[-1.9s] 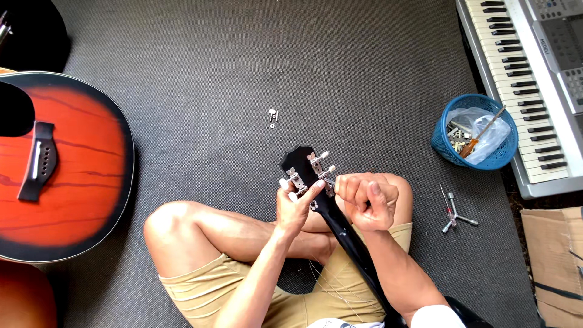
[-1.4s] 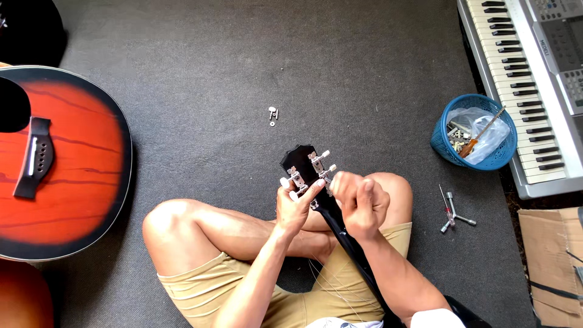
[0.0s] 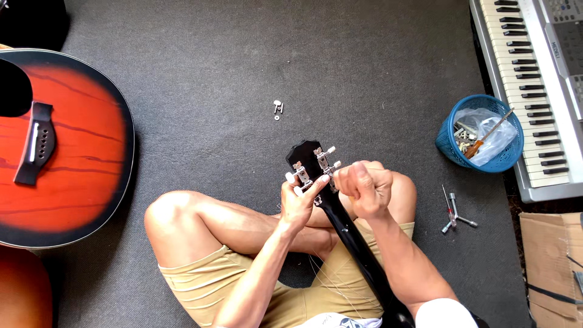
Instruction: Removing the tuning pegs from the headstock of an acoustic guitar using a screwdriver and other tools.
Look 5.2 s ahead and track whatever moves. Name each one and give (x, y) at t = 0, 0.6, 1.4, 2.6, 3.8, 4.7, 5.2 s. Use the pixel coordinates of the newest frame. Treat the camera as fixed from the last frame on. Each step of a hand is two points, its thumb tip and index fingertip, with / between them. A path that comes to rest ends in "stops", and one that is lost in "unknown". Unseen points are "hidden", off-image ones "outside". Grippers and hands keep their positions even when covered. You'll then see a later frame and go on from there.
right hand: (362, 164)/(358, 200) (337, 179)/(349, 178) (339, 195)/(342, 180) (346, 190)/(346, 174) (341, 192)/(342, 172) (355, 196)/(355, 176) (350, 195)/(349, 177)

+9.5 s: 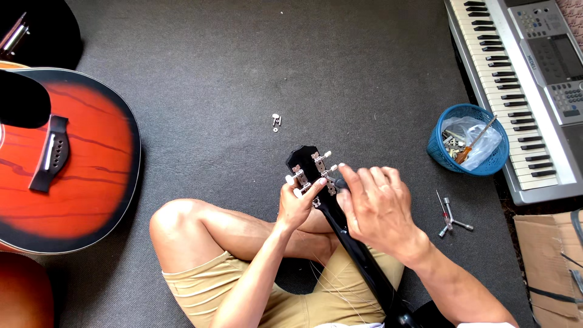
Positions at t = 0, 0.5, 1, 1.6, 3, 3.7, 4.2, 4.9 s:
black-handled screwdriver: (340, 183) (342, 184) (341, 183) (341, 183) (343, 183) (341, 183) (341, 182) (340, 161)
right hand: (341, 191)/(340, 167) (346, 186)/(344, 162) (342, 189)/(342, 163) (346, 187)/(340, 160) (345, 186)/(345, 157) (349, 183)/(345, 153) (343, 188)/(340, 171) (349, 163)/(347, 160)

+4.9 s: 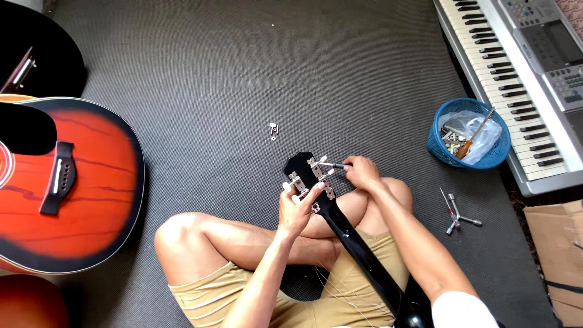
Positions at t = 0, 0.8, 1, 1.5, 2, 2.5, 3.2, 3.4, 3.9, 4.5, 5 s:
tuning key with white knob: (330, 172) (330, 172) (330, 172) (330, 172) (330, 172) (330, 172) (330, 172) (330, 172) (331, 173) (341, 181) (313, 125)
metal tuner string post: hidden hidden hidden hidden (284, 178) (268, 149) (274, 112) stops
left hand: (327, 182)/(319, 180) (327, 186)/(321, 184) (307, 187)/(311, 191) (288, 182)/(293, 182) (285, 177)/(280, 175) (270, 151)/(267, 150) (271, 117)/(272, 115) (270, 118)/(270, 116) (250, 143)/(249, 144) (268, 179)/(246, 157) (266, 151)/(236, 146)
right hand: (347, 167)/(345, 163) (326, 184)/(323, 184) (324, 183)/(324, 184) (330, 185)/(330, 188) (361, 153)/(361, 156) (323, 146)/(324, 146) (276, 118)/(278, 117) (286, 110)/(286, 109) (331, 171)/(324, 164) (340, 181)/(339, 183) (315, 127)/(314, 123)

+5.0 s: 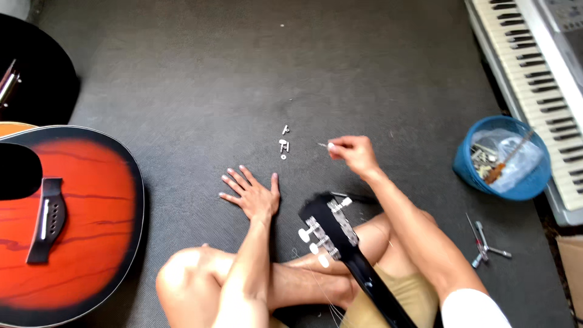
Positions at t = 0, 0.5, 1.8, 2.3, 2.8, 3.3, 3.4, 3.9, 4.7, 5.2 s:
black-handled screwdriver: (353, 197) (353, 197) (358, 200) (362, 194) (384, 241) (373, 248) (372, 247) (370, 272) (334, 246) (335, 245)
tuning key with white knob: (328, 146) (293, 126) (285, 127) stops
left hand: (276, 174)/(242, 168) (274, 172)/(241, 164) (276, 177)/(241, 170) (269, 182)/(289, 176) (332, 222)/(313, 193) (333, 220)/(313, 200) (333, 220)/(313, 203) stops
right hand: (331, 149)/(329, 143) (293, 125)/(290, 122) (358, 192)/(359, 180) (363, 195)/(363, 190) (393, 234)/(391, 226) (377, 242)/(376, 233) (375, 244)/(374, 235) (362, 262)/(348, 250) (387, 228)/(367, 260) (370, 224)/(364, 256)

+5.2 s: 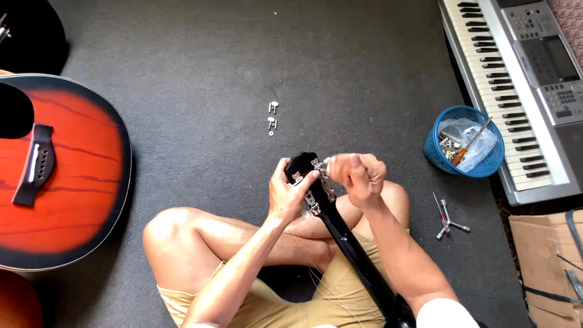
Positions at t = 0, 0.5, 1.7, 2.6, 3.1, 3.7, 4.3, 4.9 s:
black-handled screwdriver: (324, 169) (339, 176) (334, 177) stops
right hand: (353, 153)/(347, 188) (341, 176)/(341, 166) (342, 180)/(337, 162) (338, 181)/(338, 158) (338, 180)/(333, 162) (337, 180)/(337, 157) (338, 180)/(337, 157) (333, 186)/(331, 158)

